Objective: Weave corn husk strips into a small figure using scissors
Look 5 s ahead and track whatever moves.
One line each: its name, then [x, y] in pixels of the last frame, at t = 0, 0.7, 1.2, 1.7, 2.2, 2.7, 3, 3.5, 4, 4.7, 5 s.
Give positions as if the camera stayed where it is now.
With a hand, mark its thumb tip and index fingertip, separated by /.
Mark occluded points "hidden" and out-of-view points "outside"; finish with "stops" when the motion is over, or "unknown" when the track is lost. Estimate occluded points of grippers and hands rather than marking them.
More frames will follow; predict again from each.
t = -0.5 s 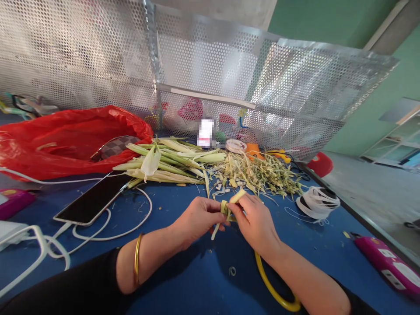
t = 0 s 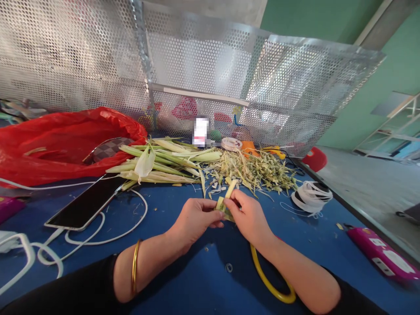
woven corn husk strips: [222, 207] [214, 198] [220, 202] [217, 201] [218, 200] [220, 206] [225, 217] [230, 220] [225, 221] [215, 201] [209, 194]
left hand: [229, 213]/[229, 213] [219, 197]/[218, 196] [227, 206]/[223, 204] [223, 202]/[220, 201] [222, 204]/[220, 203] [218, 210]/[222, 214] [223, 220]/[227, 227] [239, 227]/[229, 234] [238, 228]/[227, 238] [226, 200]/[223, 208] [220, 191]/[217, 203]
right hand: [227, 199]/[229, 207] [217, 210]/[219, 220] [229, 193]/[231, 197] [228, 199]/[227, 206] [225, 204]/[230, 218] [222, 204]/[229, 211] [224, 202]/[228, 211] [235, 188]/[236, 197] [232, 192]/[231, 199] [229, 192]/[225, 197] [205, 217]/[203, 223]

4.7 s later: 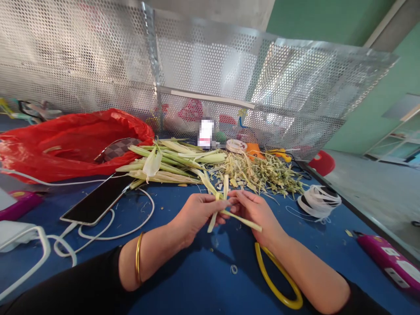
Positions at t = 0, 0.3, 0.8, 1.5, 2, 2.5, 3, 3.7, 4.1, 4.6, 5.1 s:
woven corn husk strips: [221, 201] [216, 194] [216, 194] [218, 195] [221, 199] [221, 202] [229, 225] [227, 218] [225, 219] [231, 221] [224, 194]
left hand: [232, 201]/[229, 209] [227, 191]/[224, 203] [226, 192]/[220, 196] [228, 196]/[223, 196] [230, 206]/[227, 206] [227, 201]/[224, 207] [244, 229]/[239, 238] [239, 215]/[237, 223] [238, 207]/[238, 221] [241, 220]/[239, 225] [229, 196]/[232, 199]
right hand: [235, 193]/[231, 198] [212, 216]/[209, 223] [213, 219]/[211, 236] [215, 218]/[215, 238] [225, 209]/[226, 217] [230, 208]/[234, 219] [228, 216]/[238, 219] [242, 191]/[241, 190] [231, 199]/[233, 210] [240, 192]/[240, 203] [240, 191]/[238, 193]

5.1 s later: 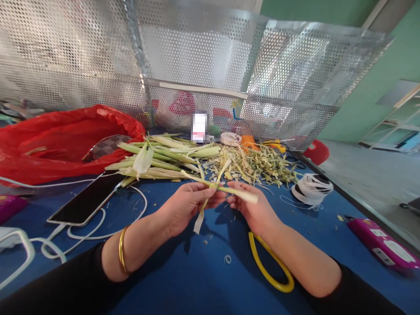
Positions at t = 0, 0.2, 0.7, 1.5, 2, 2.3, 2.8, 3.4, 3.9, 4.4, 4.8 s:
woven corn husk strips: [216, 187] [214, 185] [216, 191] [214, 193] [214, 193] [217, 205] [222, 216] [220, 211] stops
left hand: [219, 189]/[223, 192] [220, 189]/[223, 188] [222, 194]/[222, 201] [221, 195]/[219, 197] [220, 194]/[217, 196] [223, 201]/[224, 209] [231, 217]/[225, 229] [153, 170]/[155, 167] [132, 183]/[107, 191] [119, 186]/[103, 186] [212, 196]/[209, 195]
right hand: [231, 184]/[230, 186] [214, 203]/[213, 206] [211, 208]/[217, 227] [221, 205]/[224, 219] [219, 210]/[225, 227] [231, 191]/[228, 192] [223, 199]/[224, 205] [223, 193]/[227, 202] stops

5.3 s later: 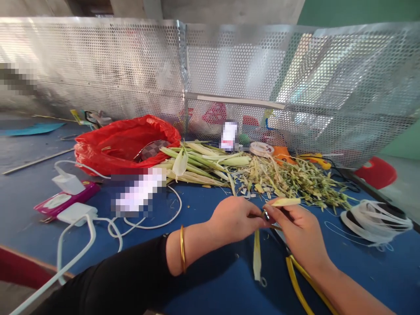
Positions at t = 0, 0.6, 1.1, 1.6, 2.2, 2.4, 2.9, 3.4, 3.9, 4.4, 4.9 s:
woven corn husk strips: [261, 219] [257, 217] [256, 223] [259, 218] [264, 229] [264, 228] [255, 217] [261, 222] [269, 235] [249, 196] [252, 201]
broad pale corn husk leaf: [180, 163] [180, 163] [195, 157] [201, 158] stops
left hand: [269, 224]/[261, 228] [188, 197]/[172, 181] [214, 186]/[210, 169] [269, 224]/[259, 217] [272, 244]/[269, 259] [267, 230]/[269, 239] [265, 215]/[260, 224] [265, 213]/[273, 233] [277, 236]/[273, 249] [249, 191]/[256, 199] [260, 199]/[258, 205]
right hand: [267, 206]/[266, 211] [268, 204]/[270, 213] [263, 208]/[263, 213] [267, 207]/[265, 212] [264, 214]/[264, 221] [263, 206]/[260, 213] [264, 209]/[263, 218] [271, 204]/[260, 212] [264, 210]/[266, 217] [270, 208]/[265, 195] [268, 223]/[257, 219]

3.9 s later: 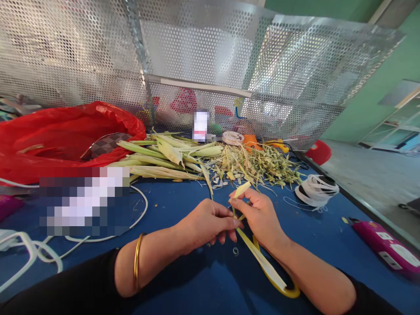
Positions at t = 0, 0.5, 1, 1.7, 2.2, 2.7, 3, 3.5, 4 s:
woven corn husk strips: [236, 221] [216, 187] [218, 192] [230, 207] [227, 194] [223, 189] [221, 189] [220, 189] [219, 197]
left hand: [242, 221]/[239, 234] [216, 182]/[224, 189] [226, 188]/[225, 195] [234, 202]/[233, 211] [227, 190]/[232, 199] [230, 193]/[231, 192] [227, 195]/[225, 193] [223, 191]/[224, 193] [225, 194]/[223, 192]
right hand: [231, 199]/[234, 205] [236, 195]/[232, 183] [233, 211]/[222, 210] [232, 195]/[227, 196] [254, 178]/[247, 176] [221, 205]/[222, 216] [220, 208]/[223, 221] [232, 196]/[230, 194] [222, 214]/[222, 226]

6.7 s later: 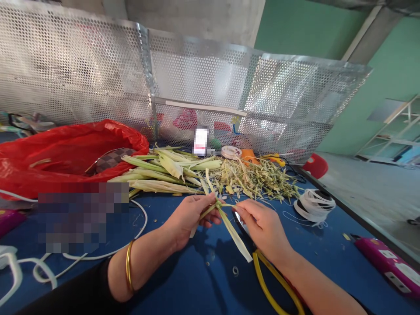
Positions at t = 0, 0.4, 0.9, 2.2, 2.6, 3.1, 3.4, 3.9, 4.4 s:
woven corn husk strips: [217, 205] [216, 202] [214, 201] [235, 230] [232, 241] [227, 215] [227, 212] [223, 211] [227, 215]
left hand: [220, 193]/[221, 209] [221, 197]/[220, 207] [216, 199]/[217, 201] [237, 225]/[239, 214] [237, 240]/[231, 255] [233, 217]/[232, 230] [230, 219]/[236, 220] [229, 212]/[230, 212] [240, 218]/[238, 217]
right hand: [238, 207]/[236, 218] [245, 204]/[239, 197] [232, 216]/[234, 229] [244, 201]/[241, 210] [236, 210]/[236, 217] [236, 221]/[230, 224] [234, 217]/[228, 220] [226, 230]/[216, 224] [233, 220]/[234, 229]

